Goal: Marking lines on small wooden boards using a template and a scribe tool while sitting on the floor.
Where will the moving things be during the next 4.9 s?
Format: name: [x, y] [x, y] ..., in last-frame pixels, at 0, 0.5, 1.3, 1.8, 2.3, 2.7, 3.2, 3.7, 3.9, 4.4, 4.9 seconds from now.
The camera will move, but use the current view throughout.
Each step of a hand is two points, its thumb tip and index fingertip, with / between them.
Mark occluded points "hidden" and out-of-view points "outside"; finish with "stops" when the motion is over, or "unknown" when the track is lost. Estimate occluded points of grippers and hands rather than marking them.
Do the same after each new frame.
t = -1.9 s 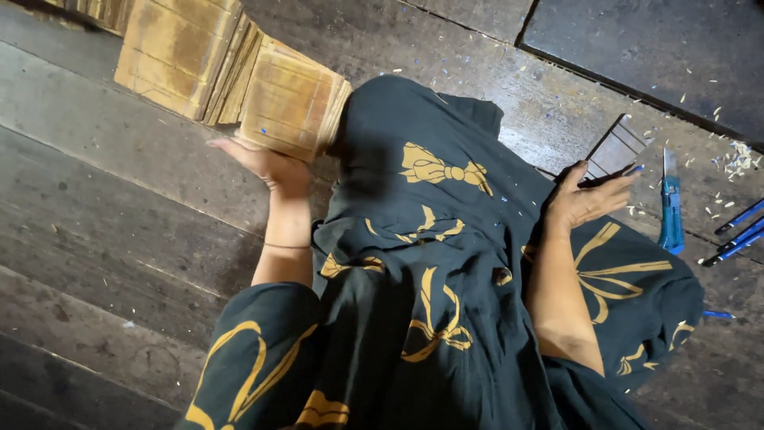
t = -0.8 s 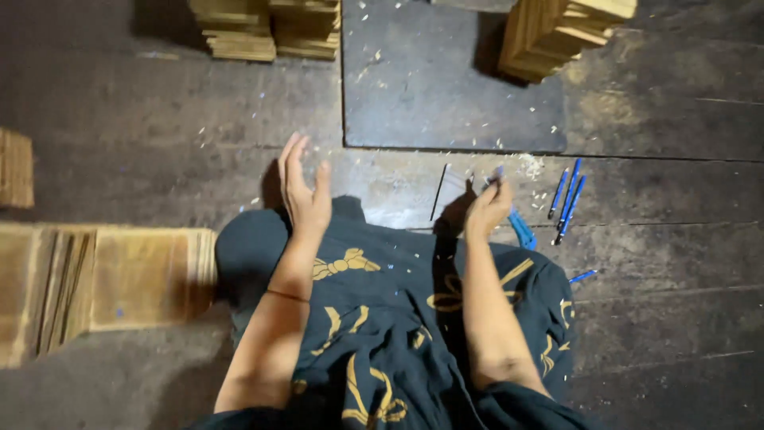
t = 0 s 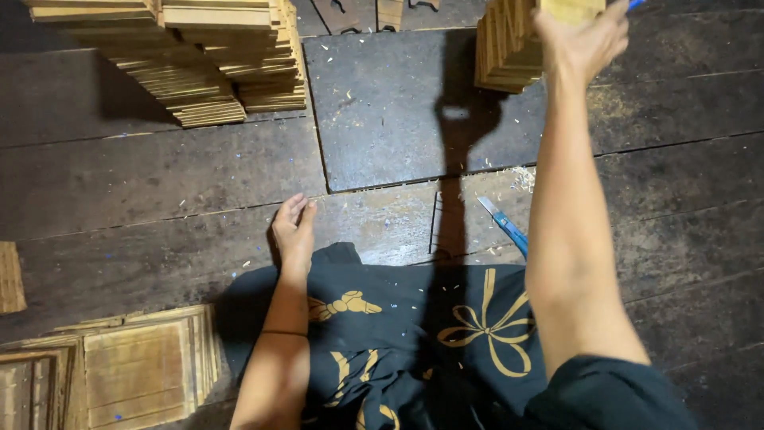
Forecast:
small yellow wooden board: [572, 10] [395, 230] [385, 220] stops
grey notched template: [454, 222] [454, 222] [454, 222] [450, 220] [385, 226] [382, 226] [382, 220] stops
short blue pencil: [634, 5] [435, 227] [457, 220] [474, 224] [416, 218] [412, 230] [412, 225] [412, 217] [402, 205] [403, 205] [405, 212]
left hand: [313, 208]/[302, 197] [321, 214]/[310, 206] [327, 216]/[315, 208] [328, 215]/[316, 206] [339, 225]/[327, 212] [383, 261]/[374, 225] [383, 254]/[377, 221] [386, 251]/[379, 218] stops
right hand: [535, 19]/outside [379, 262]/[423, 226] [412, 245]/[451, 216] [433, 242]/[472, 218] [376, 250]/[412, 216] [393, 253]/[408, 226] [396, 246]/[404, 226] [414, 228]/[415, 215] [407, 214]/[406, 204] [410, 218]/[404, 217] [415, 222]/[407, 215]

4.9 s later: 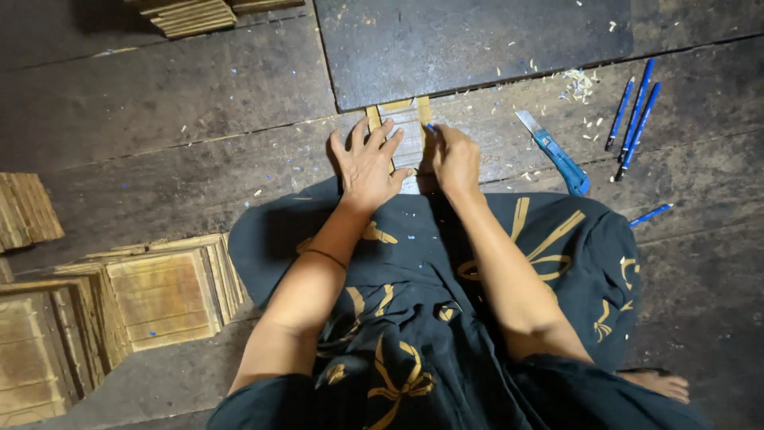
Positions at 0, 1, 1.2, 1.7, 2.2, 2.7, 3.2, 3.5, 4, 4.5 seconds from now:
grey notched template: [403, 137] [401, 139] [399, 132] [396, 123] [386, 128] [390, 121] [388, 126] [393, 131] [391, 144] [390, 143]
short blue pencil: [431, 129] [410, 179] [380, 162] hidden hidden hidden hidden [416, 164] [388, 115] [379, 111]
left hand: [405, 172]/[400, 133] [389, 135]/[388, 132] [380, 119]/[380, 114] [372, 113]/[381, 10] [374, 109]/outside [364, 103]/[379, 3] [376, 108]/[382, 0] [374, 91]/[382, 79] [398, 177]/[388, 134] [395, 175]/[385, 148]
right hand: [441, 141]/[433, 133] [422, 202]/[415, 178] [392, 181]/[388, 154] [363, 130]/[365, 101] [378, 181]/[381, 165] [360, 132]/[361, 109] [387, 195]/[389, 171] [426, 178]/[424, 158] [398, 118]/[393, 114] [385, 114]/[382, 111]

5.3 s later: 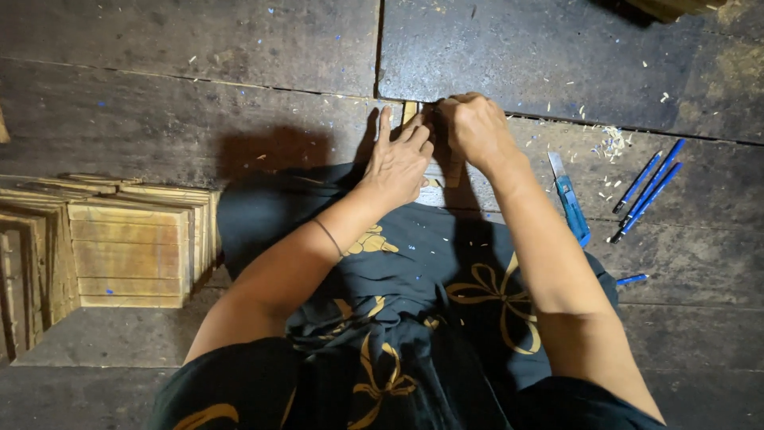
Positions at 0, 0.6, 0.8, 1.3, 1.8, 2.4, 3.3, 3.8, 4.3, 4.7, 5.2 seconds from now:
small yellow wooden board: [433, 145] [433, 145] [433, 145] [433, 145] [433, 145] [433, 145] [433, 145] [433, 145] [441, 147] [420, 142] [206, 263]
grey notched template: [436, 146] [434, 147] [434, 147] [433, 148] [439, 139] [440, 144] [436, 143] [437, 145] [450, 148] [493, 169] [508, 170]
left hand: [425, 180]/[425, 150] [422, 178]/[427, 138] [422, 179]/[426, 139] [419, 177]/[422, 147] [416, 151]/[428, 129] [417, 157]/[430, 133] [415, 158]/[423, 138] [414, 154]/[423, 142] [420, 151]/[425, 123] [439, 171]/[426, 103] [257, 275]/[200, 232]
right hand: [450, 119]/[446, 118] [464, 121]/[459, 119] [466, 120]/[463, 116] [453, 124]/[456, 116] [440, 199]/[441, 189] [437, 199]/[440, 182] [432, 198]/[434, 185] [438, 202]/[441, 201] [430, 169]/[478, 149] [473, 184]/[521, 182] [490, 182]/[537, 182]

